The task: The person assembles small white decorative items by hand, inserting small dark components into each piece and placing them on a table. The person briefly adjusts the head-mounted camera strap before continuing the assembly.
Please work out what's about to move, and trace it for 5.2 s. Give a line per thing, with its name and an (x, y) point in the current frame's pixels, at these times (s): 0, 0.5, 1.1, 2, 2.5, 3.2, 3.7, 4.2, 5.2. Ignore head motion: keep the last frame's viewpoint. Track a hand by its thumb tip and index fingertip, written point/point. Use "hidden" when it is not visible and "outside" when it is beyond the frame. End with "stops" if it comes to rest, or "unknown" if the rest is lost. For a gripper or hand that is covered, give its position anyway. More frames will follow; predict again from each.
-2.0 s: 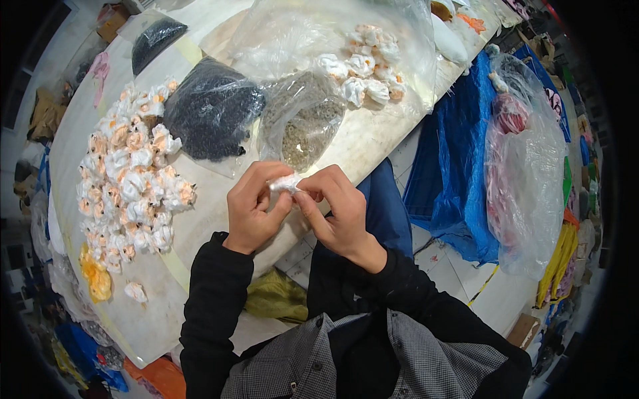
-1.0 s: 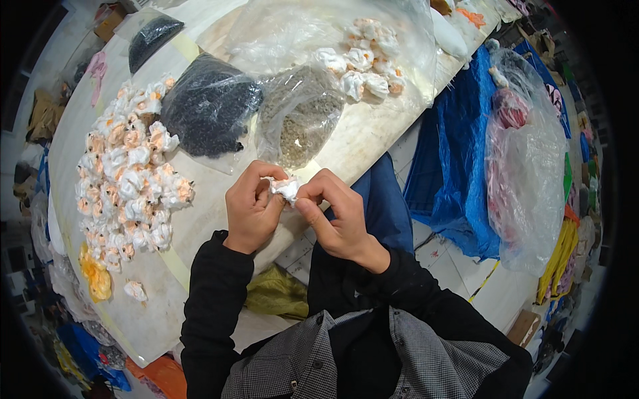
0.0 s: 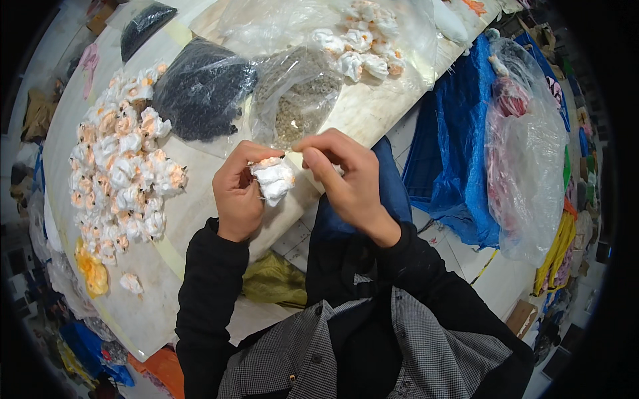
small white and peach fabric toy piece: (273, 179) (278, 178) (279, 179) (266, 168) (271, 167) (276, 172) (277, 173) (271, 156) (269, 152)
left hand: (274, 167)/(280, 157) (267, 163)/(260, 139) (285, 172)/(282, 166) (274, 156)/(270, 155) (276, 155)/(274, 156) (280, 164)/(278, 160) (279, 165)/(280, 158) (270, 157)/(268, 141) (272, 161)/(259, 136)
right hand: (301, 163)/(297, 157) (293, 160)/(293, 162) (294, 164)/(296, 160) (287, 113)/(289, 110) (285, 144)/(282, 140) (288, 158)/(294, 152) (289, 160)/(294, 153) (291, 144)/(290, 135) (285, 155)/(284, 132)

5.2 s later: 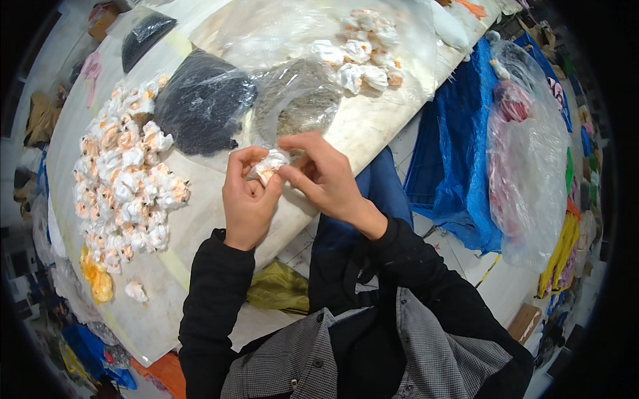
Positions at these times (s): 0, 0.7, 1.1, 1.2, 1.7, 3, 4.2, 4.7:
small white and peach fabric toy piece: (270, 167) (269, 166) (265, 167) (272, 166) (265, 161) (261, 180) (266, 183) (270, 188)
left hand: (273, 175)/(260, 150) (268, 172)/(263, 153) (269, 171)/(265, 158) (269, 169)/(265, 156) (264, 167)/(252, 151) (268, 173)/(268, 176) (275, 177)/(274, 176) (280, 184)/(278, 181)
right hand: (286, 170)/(284, 146) (284, 164)/(282, 150) (283, 163)/(285, 152) (285, 162)/(289, 152) (279, 178)/(280, 167) (291, 137)/(295, 132) (285, 174)/(288, 167) (289, 182)/(292, 176)

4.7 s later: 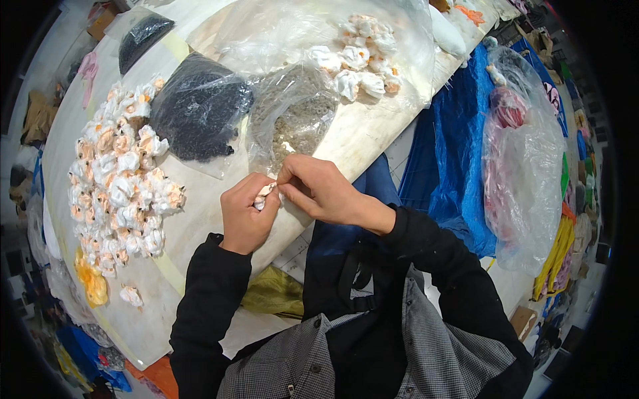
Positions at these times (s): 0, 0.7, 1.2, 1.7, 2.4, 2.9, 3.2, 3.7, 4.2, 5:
small white and peach fabric toy piece: (266, 195) (243, 179) hidden hidden hidden hidden hidden hidden hidden hidden
small white and peach fabric toy piece: (323, 59) (323, 59) (323, 59) (323, 59) (323, 59) (323, 59) (323, 59) (323, 59) (323, 59) (283, 164)
left hand: (275, 191)/(273, 187) (240, 178)/(238, 167) (134, 173)/(108, 153) (147, 151)/(119, 129) (134, 151)/(111, 134) (84, 172)/(92, 147) (80, 177)/(90, 147) (82, 180)/(88, 152) (139, 185)/(139, 150) (278, 169)/(267, 136)
right hand: (284, 189)/(288, 183) (294, 172)/(289, 166) (290, 181)/(287, 176) (285, 187)/(286, 184) (284, 192)/(284, 190) (284, 192)/(285, 189) (286, 190)/(287, 187) (283, 191)/(283, 188) (353, 74)/(357, 62) (296, 162)/(301, 164)

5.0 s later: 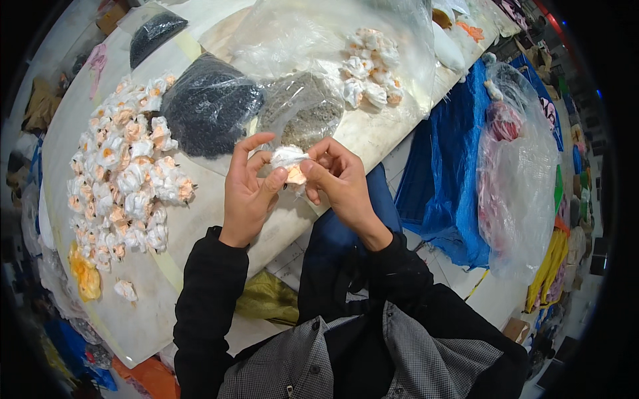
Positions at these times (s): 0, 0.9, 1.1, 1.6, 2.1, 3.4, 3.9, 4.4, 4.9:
small white and peach fabric toy piece: (290, 165) (291, 169) (289, 169) (286, 160) (288, 177) (286, 194) (262, 180) (246, 186) hidden
left hand: (285, 169)/(274, 138) (288, 181)/(287, 154) (286, 184)/(286, 157) (287, 181)/(285, 155) (300, 195)/(298, 171) (292, 187)/(268, 189) (258, 183)/(261, 191) (249, 181)/(250, 182) (242, 182)/(245, 180)
right hand: (302, 164)/(306, 166) (301, 164)/(306, 162) (298, 168)/(304, 162) (296, 182)/(305, 174) (301, 189)/(302, 183) (308, 194)/(313, 191) (266, 182)/(266, 178) (376, 175)/(379, 186) (368, 174)/(363, 173)

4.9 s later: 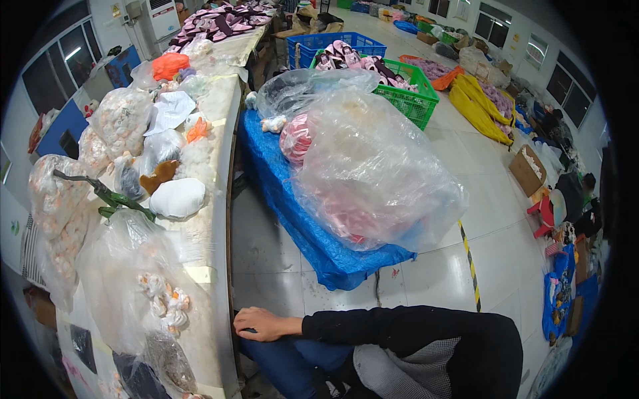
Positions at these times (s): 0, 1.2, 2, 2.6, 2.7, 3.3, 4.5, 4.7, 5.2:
small white and peach fabric toy piece: hidden (204, 398) outside outside outside outside outside (194, 391) (188, 395)
left hand: (198, 398)/(197, 396) (201, 391)/(208, 395) outside outside outside outside outside (197, 398)/(182, 390) outside/(186, 392)
right hand: (242, 335)/(242, 334) (242, 316)/(239, 312) (183, 365)/(183, 364) outside outside outside/(201, 396) (200, 397)/(202, 394) (194, 384)/(199, 384) (190, 387)/(191, 382)

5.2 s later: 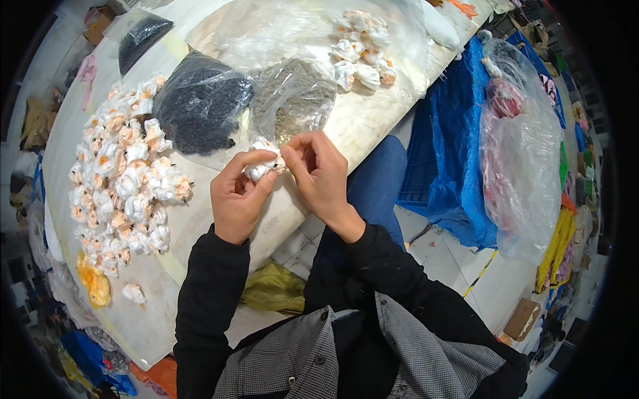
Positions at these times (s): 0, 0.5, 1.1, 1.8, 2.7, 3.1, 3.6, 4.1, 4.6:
small white and peach fabric toy piece: (263, 162) (264, 172) (261, 182) (257, 173) (263, 174) (263, 175) (263, 180) stops
left hand: (270, 177)/(268, 156) (271, 175)/(270, 159) (275, 176)/(267, 172) (268, 166)/(262, 170) (274, 166)/(266, 168) (274, 169)/(268, 168) (271, 170)/(268, 169) (273, 176)/(270, 169) (267, 174)/(264, 166)
right hand: (282, 153)/(290, 150) (277, 168)/(283, 160) (276, 168)/(280, 163) (285, 125)/(288, 120) (294, 123)/(295, 117) (294, 124)/(295, 119) (278, 155)/(274, 156) (280, 160)/(275, 162) (274, 164)/(273, 160)

